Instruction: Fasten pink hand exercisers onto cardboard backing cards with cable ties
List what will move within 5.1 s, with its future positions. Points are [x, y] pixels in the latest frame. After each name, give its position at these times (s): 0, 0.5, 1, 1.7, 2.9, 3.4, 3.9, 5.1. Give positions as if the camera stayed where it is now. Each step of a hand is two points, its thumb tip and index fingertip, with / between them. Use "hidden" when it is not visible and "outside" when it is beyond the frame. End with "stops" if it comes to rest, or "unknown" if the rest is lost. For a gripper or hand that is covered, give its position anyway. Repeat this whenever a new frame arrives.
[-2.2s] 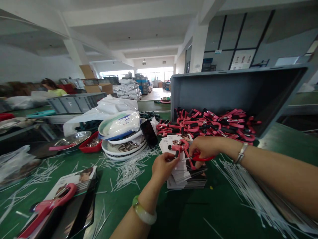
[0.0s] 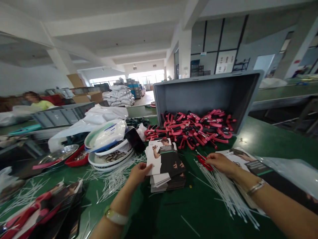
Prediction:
white cable tie: [201, 155] [203, 152] [205, 152] [173, 150] [168, 162] [167, 156] [166, 150] hidden
right hand: [204, 161]/[205, 164] [206, 157]/[204, 158] [202, 147]/[202, 153] [174, 143]/[175, 149] [168, 161]/[162, 160] unknown

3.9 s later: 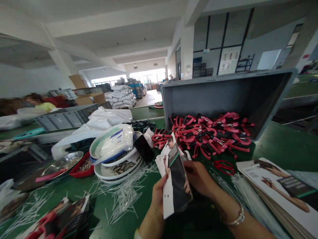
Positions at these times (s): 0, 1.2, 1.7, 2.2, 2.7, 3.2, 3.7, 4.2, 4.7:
printed cardboard backing card: [176, 178] [179, 173] [182, 180] [181, 177] [180, 175] [179, 172] [178, 171] [179, 174] [179, 168]
white cable tie: [186, 166] hidden hidden hidden hidden [180, 155] [179, 153] [180, 153] [182, 154]
white cable tie: hidden hidden hidden hidden [217, 171] [193, 178] [191, 179] [174, 188] [170, 172]
left hand: [169, 173]/[175, 175] [173, 172]/[172, 170] [174, 174]/[171, 169] [170, 177]/[161, 166] [170, 181]/[163, 171] [166, 184]/[164, 169] [165, 177]/[169, 172] [174, 182]/[169, 180] [172, 172]/[168, 171]
right hand: [178, 167]/[176, 171] [191, 157]/[187, 150] [190, 155]/[188, 151] [221, 193]/[218, 192] [222, 179]/[222, 181] [191, 180]/[188, 177] [183, 180]/[180, 182] [188, 193]/[181, 184] [186, 186]/[182, 174]

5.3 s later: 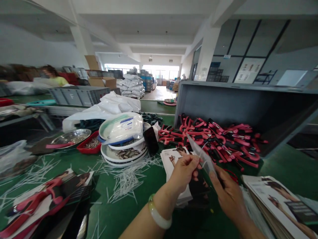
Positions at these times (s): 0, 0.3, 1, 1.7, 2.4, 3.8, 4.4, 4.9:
printed cardboard backing card: [203, 158] [201, 158] [193, 164] [185, 169] [187, 173] [188, 175] [185, 177] [184, 173]
white cable tie: hidden hidden [197, 152] [190, 149] [185, 151] [186, 153] hidden hidden
white cable tie: [201, 163] [201, 165] [187, 167] [176, 171] [180, 181] [182, 183] hidden hidden
pink and black hand exerciser: hidden hidden hidden hidden [199, 135] [194, 138] [184, 165] [182, 165]
left hand: [200, 156]/[201, 162] [201, 158]/[199, 166] [189, 158]/[186, 157] [173, 167]/[174, 169] [175, 181]/[172, 166] [180, 193]/[174, 167] [178, 191]/[168, 163] [178, 156]/[176, 150]
right hand: [209, 173]/[206, 162] [208, 176]/[204, 165] [198, 185]/[196, 171] [185, 188]/[181, 177] [204, 139]/[202, 132] [196, 133]/[199, 136] [187, 177]/[188, 171] [186, 171]/[184, 173]

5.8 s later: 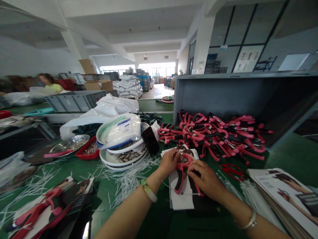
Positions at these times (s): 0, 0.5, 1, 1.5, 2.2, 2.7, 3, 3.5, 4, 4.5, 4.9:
printed cardboard backing card: [188, 185] [189, 188] [192, 188] [193, 188] [193, 188] [194, 188] [194, 188] [194, 188] [197, 192] [194, 187] [195, 188]
white cable tie: [183, 163] [185, 167] [190, 166] [192, 170] [193, 171] [193, 171] [193, 172] [193, 170] [192, 171] stops
white cable tie: [188, 195] [189, 199] [194, 198] [198, 199] [198, 198] [199, 198] [199, 198] [199, 197] [198, 196] [197, 194] [198, 198]
pink and black hand exerciser: [184, 170] [186, 173] [190, 180] [191, 180] [192, 180] [193, 180] [193, 180] [193, 181] [195, 188] [190, 177] [191, 178]
left hand: [180, 152]/[181, 157] [183, 152]/[186, 155] [187, 155]/[188, 156] [188, 168]/[189, 167] [187, 167]/[191, 167] [188, 167]/[190, 167] [188, 168]/[191, 168] [194, 177]/[196, 171] [203, 174]/[205, 179] [191, 177]/[186, 167] [193, 173]/[186, 167]
right hand: [189, 171]/[189, 175] [191, 173]/[190, 176] [194, 172]/[193, 174] [195, 173]/[197, 170] [193, 175]/[196, 172] [194, 176]/[196, 173] [193, 175]/[196, 172] [193, 173]/[193, 168] [191, 171]/[186, 168] [193, 172]/[192, 176] [195, 179]/[195, 184]

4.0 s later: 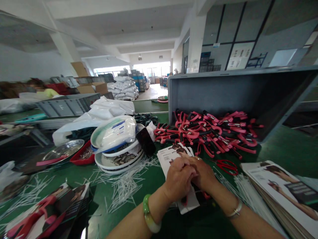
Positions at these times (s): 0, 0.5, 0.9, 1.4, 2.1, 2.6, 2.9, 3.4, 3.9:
printed cardboard backing card: [191, 189] [189, 184] [190, 185] [190, 182] [184, 170] [183, 168] stops
white cable tie: [193, 192] [192, 191] [193, 194] [191, 196] [177, 173] stops
pink and black hand exerciser: [189, 185] [185, 175] [186, 175] [186, 175] [180, 166] stops
left hand: [195, 171]/[198, 175] [185, 174]/[181, 165] [187, 171]/[181, 165] [174, 162]/[171, 158] [173, 174]/[174, 175] [170, 176]/[175, 172] stops
right hand: [186, 168]/[181, 165] [187, 170]/[186, 174] [190, 176]/[189, 181] [199, 187]/[190, 186] [178, 172]/[177, 169] [178, 174]/[177, 163] [178, 174]/[177, 163] [178, 175]/[176, 164] [176, 176]/[173, 164]

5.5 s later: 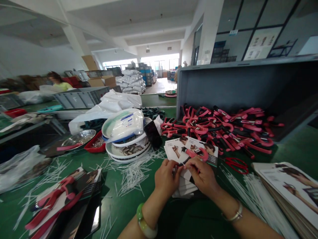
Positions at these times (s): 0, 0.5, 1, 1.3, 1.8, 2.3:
red-handled scissors: [236, 165] [236, 165] [236, 165] [232, 163] [239, 172] [233, 174]
printed cardboard backing card: [197, 159] [198, 163] [196, 162] [199, 169] stops
left hand: [181, 168]/[178, 166] [184, 170]/[180, 162] [182, 166]/[178, 165] [182, 168]/[178, 167] [192, 167]/[192, 166] [192, 162]/[190, 168]
right hand: [189, 164]/[188, 169] [189, 173]/[188, 177] [186, 176]/[187, 181] [233, 162]/[232, 163] [243, 171]/[241, 171] [237, 175]/[225, 162]

